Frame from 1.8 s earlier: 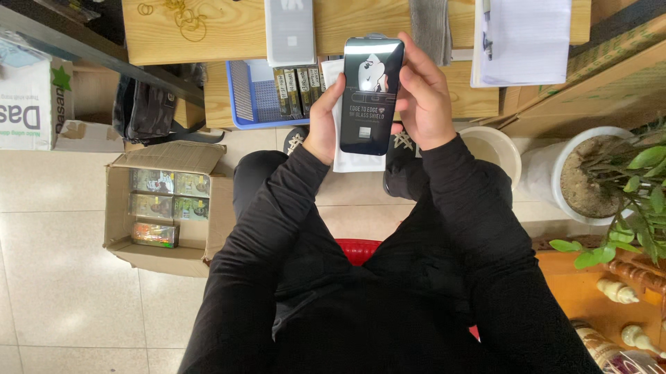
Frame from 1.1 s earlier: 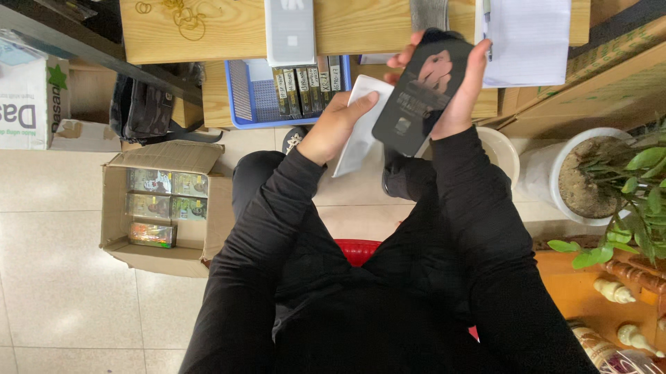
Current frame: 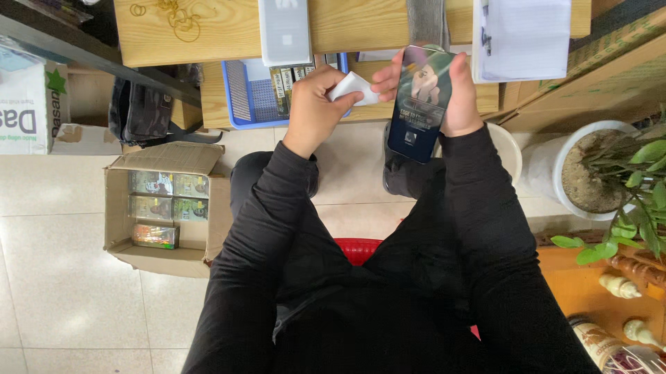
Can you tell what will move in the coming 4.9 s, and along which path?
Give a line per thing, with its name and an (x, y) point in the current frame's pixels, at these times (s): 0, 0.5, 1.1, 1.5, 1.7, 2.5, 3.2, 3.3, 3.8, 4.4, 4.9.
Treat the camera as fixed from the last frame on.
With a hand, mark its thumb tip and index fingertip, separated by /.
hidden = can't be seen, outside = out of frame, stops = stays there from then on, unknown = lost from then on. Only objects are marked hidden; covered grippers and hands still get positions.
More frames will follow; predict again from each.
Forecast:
black glass screen protector: (421, 104) (418, 103) (412, 101) (411, 101) (412, 104) (431, 93) (446, 75) (445, 77) (434, 83) (390, 92) hidden
white translucent sleeve: (352, 89) (353, 88) (354, 92) (356, 93) (356, 93) (354, 127) (357, 146) (358, 148) (368, 170) (374, 156) (353, 123)
left hand: (361, 99)/(348, 100) (360, 97)/(352, 94) (365, 101)/(357, 98) (366, 102)/(359, 100) (366, 102)/(357, 100) (370, 106)/(373, 96) (387, 130)/(388, 130) (387, 133)/(389, 132) (400, 146)/(397, 149) (390, 119)/(390, 117) (359, 85)/(356, 82)
right hand: (464, 61)/(392, 69) (455, 69)/(398, 62) (435, 78)/(395, 63) (432, 74)/(398, 65) (430, 78)/(395, 67) (476, 51)/(415, 53) (518, 30)/(427, 27) (514, 33)/(422, 28) (494, 35)/(405, 38) (441, 42)/(386, 33) (359, 107)/(357, 76)

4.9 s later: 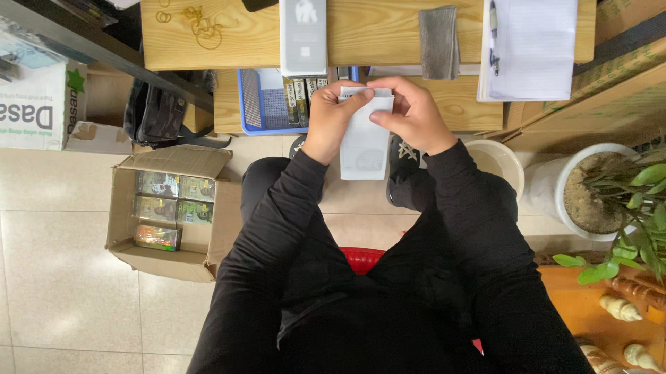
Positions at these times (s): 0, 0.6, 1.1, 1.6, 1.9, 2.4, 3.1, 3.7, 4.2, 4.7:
white translucent sleeve: (365, 133) (373, 125) (369, 115) (375, 77) (380, 77) (379, 75) (373, 71) (383, 76) stops
left hand: (373, 97)/(370, 94) (381, 115)/(381, 101) (368, 98)/(361, 97) (361, 84)/(336, 71) (373, 85)/(337, 73) (361, 79)/(348, 69) (344, 73)/(347, 64) (369, 86)/(348, 74) (376, 88)/(342, 77) (370, 84)/(346, 79)
right hand: (371, 118)/(371, 88) (387, 102)/(389, 91) (376, 118)/(377, 95) (398, 83)/(412, 77) (380, 86)/(421, 89) (394, 82)/(413, 74) (400, 82)/(427, 53) (399, 82)/(417, 79) (383, 88)/(424, 88) (390, 84)/(417, 78)

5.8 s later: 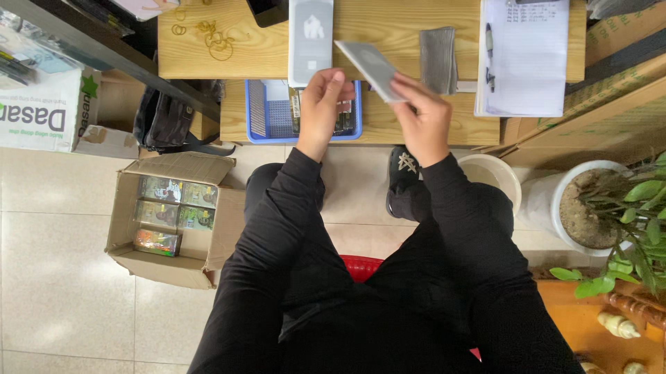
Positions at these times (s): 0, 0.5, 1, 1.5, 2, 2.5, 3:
white translucent sleeve: (373, 71) (309, 38) (310, 32) (312, 31) (310, 30) stops
left hand: (339, 79)/(343, 77) (288, 52)/(292, 40) (339, 69)/(298, 49) (340, 80)/(292, 32) (330, 77)/(288, 29) (329, 80)/(293, 28) (324, 81)/(290, 26)
right hand: (395, 101)/(392, 87) (373, 117)/(373, 105) (369, 120)/(370, 112) (368, 125)/(369, 116) (367, 130)/(369, 118) (367, 132)/(368, 120) (366, 136)/(367, 121)

